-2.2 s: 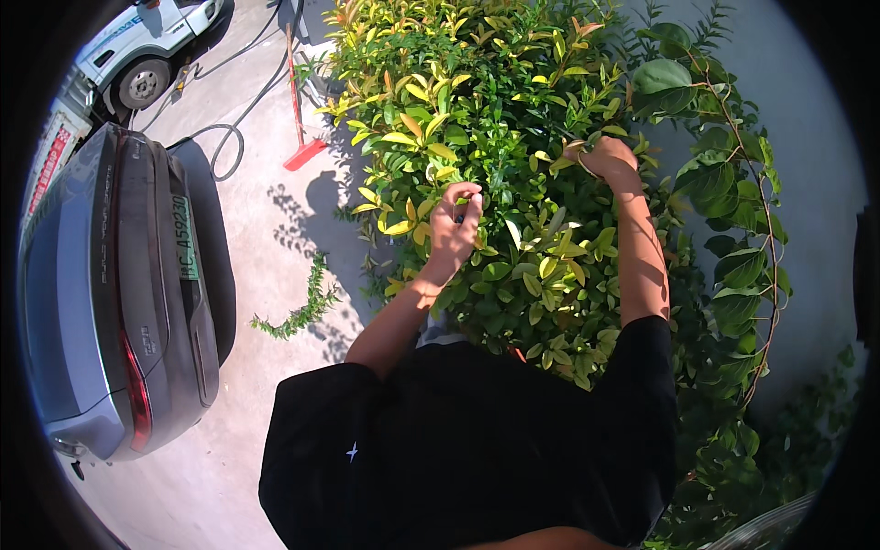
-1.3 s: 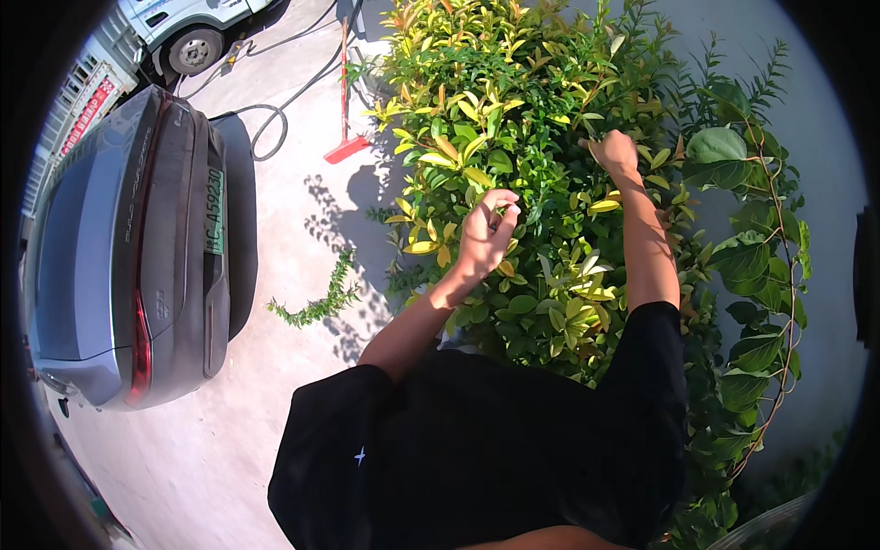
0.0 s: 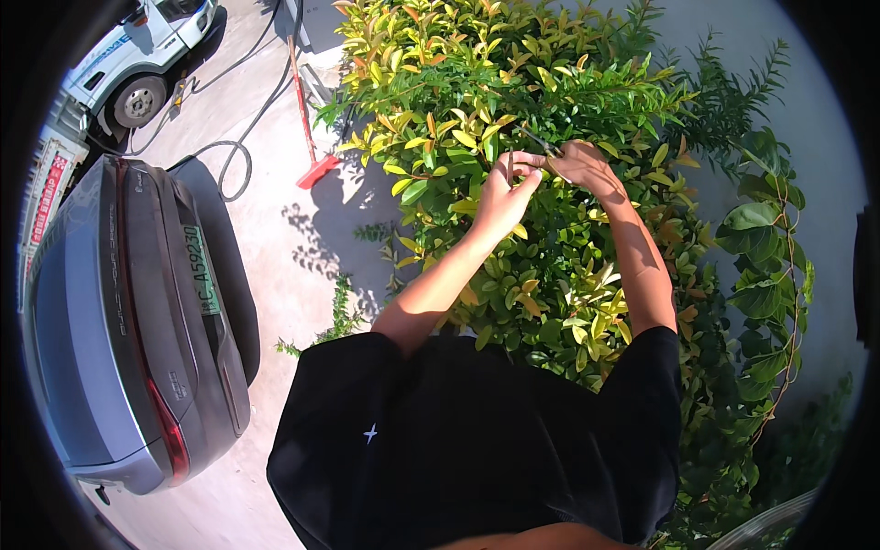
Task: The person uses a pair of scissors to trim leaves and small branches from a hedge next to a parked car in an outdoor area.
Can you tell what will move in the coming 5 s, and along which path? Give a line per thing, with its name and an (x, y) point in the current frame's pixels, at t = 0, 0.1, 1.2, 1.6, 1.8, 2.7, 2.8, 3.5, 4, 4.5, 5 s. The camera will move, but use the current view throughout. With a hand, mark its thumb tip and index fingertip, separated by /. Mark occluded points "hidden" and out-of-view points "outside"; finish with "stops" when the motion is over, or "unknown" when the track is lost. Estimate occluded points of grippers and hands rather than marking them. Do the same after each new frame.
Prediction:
gold-handled metal scissors: (547, 148) (560, 154) (598, 156) (572, 126) (571, 128) (527, 139) (525, 135) (532, 130) (537, 127) (462, 145) (473, 147)
blue-handled scissors: (510, 172) (522, 165) (541, 183) (531, 182) (528, 175) (505, 164) (507, 156) (514, 152) (517, 198) (421, 126) (428, 132)
left hand: (535, 172)/(532, 161) (545, 168)/(538, 154) (564, 185)/(555, 172) (553, 184)/(545, 169) (552, 177)/(543, 163) (541, 118)/(524, 138) (545, 114)/(526, 134) (555, 114)/(537, 127) (554, 157)/(548, 163) (424, 140)/(414, 140) (439, 135)/(427, 122)
right hand: (535, 159)/(571, 171) (540, 155)/(574, 174) (578, 151)/(607, 179) (560, 127)/(589, 138) (558, 128)/(585, 145) (519, 110)/(513, 129) (519, 105)/(511, 123) (529, 100)/(517, 114) (532, 137)/(530, 157) (468, 168)/(489, 149) (464, 162)/(494, 152)

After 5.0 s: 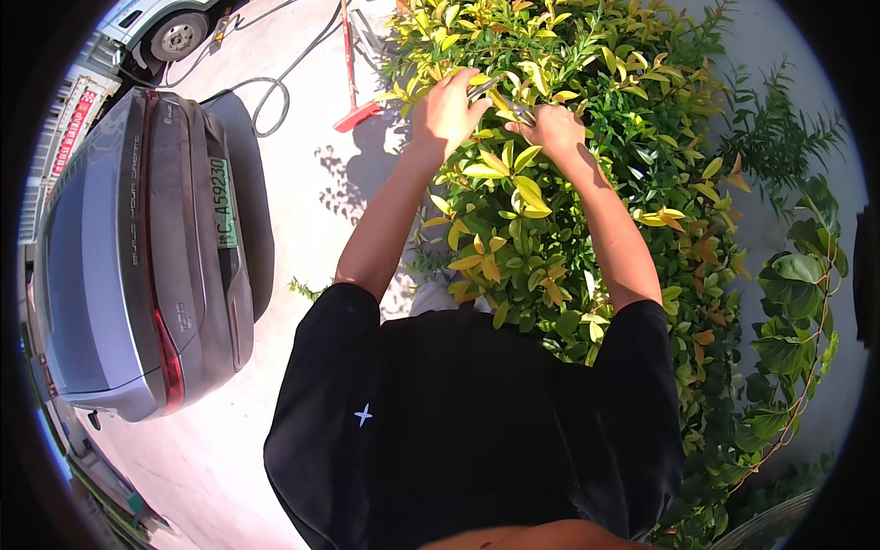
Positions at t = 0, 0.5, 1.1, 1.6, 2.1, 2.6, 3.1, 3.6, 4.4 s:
gold-handled metal scissors: (523, 114) (546, 166) (556, 192) (684, 287) (670, 259) (644, 311) (624, 283) (553, 260) (497, 122)
blue-handled scissors: (477, 91) (491, 159) (500, 152) (575, 224) (558, 248) (559, 265) (520, 246) (482, 243) (426, 169)
left hand: (490, 96)/(478, 80) (506, 164)/(491, 176) (523, 160)/(512, 170) (587, 240)/(567, 210) (569, 254)/(555, 238) (575, 274)/(564, 261) (539, 247)/(526, 242) (500, 237)/(491, 239) (443, 163)/(440, 172)
right hand: (511, 129)/(544, 124) (551, 184)/(566, 156) (551, 211)/(580, 210) (664, 295)/(687, 309) (657, 265)/(673, 282) (623, 329)/(647, 317) (613, 298)/(635, 299) (568, 265)/(575, 259) (503, 140)/(523, 125)

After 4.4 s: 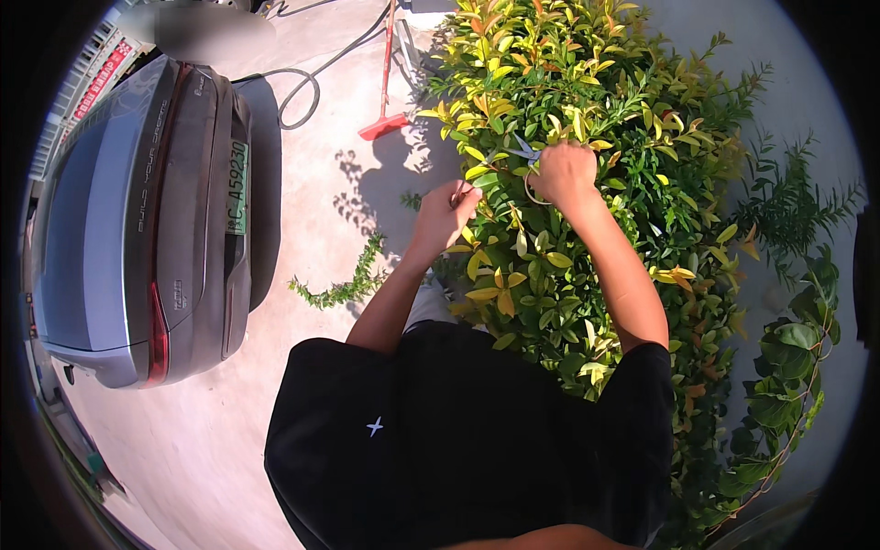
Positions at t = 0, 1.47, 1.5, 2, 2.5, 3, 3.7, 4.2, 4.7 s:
gold-handled metal scissors: (532, 161) (533, 61) (533, 59) (491, 48) (560, 51) (529, 42) (532, 47) (639, 138) (643, 162)
blue-handled scissors: (457, 197) (419, 135) (419, 136) (426, 130) (445, 131) (438, 137) (471, 106) (609, 150) (602, 148)
left hand: (475, 194)/(470, 202) (435, 129)/(433, 142) (434, 129)/(432, 141) (443, 122)/(442, 131) (461, 125)/(460, 133) (453, 132)/(451, 141) (496, 100)/(498, 107) (636, 156)/(631, 164) (622, 168)/(626, 174)
right hand: (535, 179)/(556, 168) (514, 78)/(558, 68) (513, 76)/(555, 65) (488, 63)/(519, 57) (552, 61)/(583, 59) (518, 54)/(547, 42) (514, 60)/(553, 66) (630, 155)/(640, 159) (653, 191)/(648, 184)

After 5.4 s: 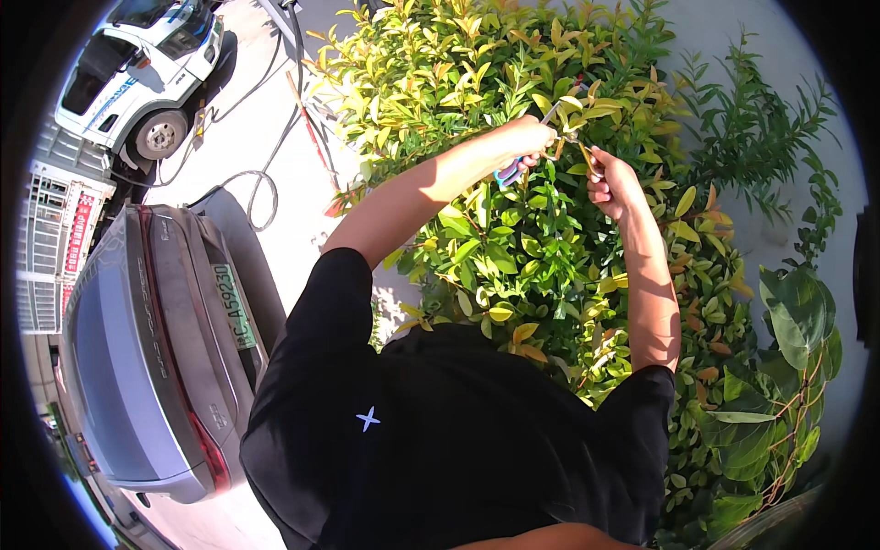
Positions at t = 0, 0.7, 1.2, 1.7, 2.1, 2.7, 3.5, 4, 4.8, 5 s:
gold-handled metal scissors: (569, 139) (623, 253) (650, 232) (648, 181) (636, 168) (678, 191) (673, 213) (610, 141) (619, 140) (616, 137)
blue-handled scissors: (520, 159) (558, 208) (650, 207) (580, 167) (630, 147) (673, 167) (672, 190) (544, 119) (557, 131) (607, 118)
left hand: (554, 137)/(544, 149) (609, 226)/(594, 234) (636, 221)/(625, 224) (627, 166)/(617, 177) (616, 156)/(611, 155) (671, 186)/(659, 187) (669, 197)/(658, 199) (593, 129)/(578, 137) (602, 131)/(590, 141) (604, 124)/(594, 132)
right hand: (593, 149)/(596, 166) (649, 275)/(644, 295) (664, 235)/(657, 240) (676, 194)/(676, 215) (652, 161)/(643, 172) (690, 198)/(692, 215) (689, 211)/(686, 224) (631, 150)/(647, 173) (633, 147)/(645, 165) (629, 132)/(627, 136)

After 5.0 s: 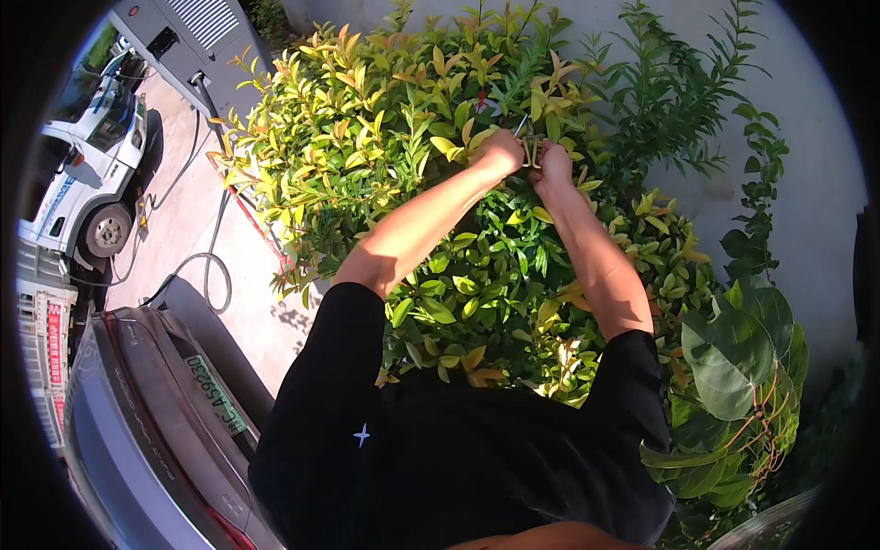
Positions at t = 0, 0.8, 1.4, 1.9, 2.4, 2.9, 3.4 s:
gold-handled metal scissors: (532, 148) (459, 115) (380, 113) (373, 89) (329, 114) (328, 116) (338, 70)
blue-handled scissors: (518, 131) (439, 108) (353, 142) (336, 119) (290, 147) (318, 107) (302, 95)
left hand: (517, 139)/(509, 149) (442, 116)/(442, 125) (370, 111)/(372, 122) (359, 91)/(358, 101) (313, 118)/(312, 131) (320, 114)/(323, 125) (322, 75)/(320, 82)
right hand: (544, 139)/(542, 145) (473, 102)/(467, 110) (399, 100)/(393, 108) (392, 82)/(390, 89) (350, 104)/(355, 112) (338, 103)/(331, 110) (354, 66)/(355, 69)

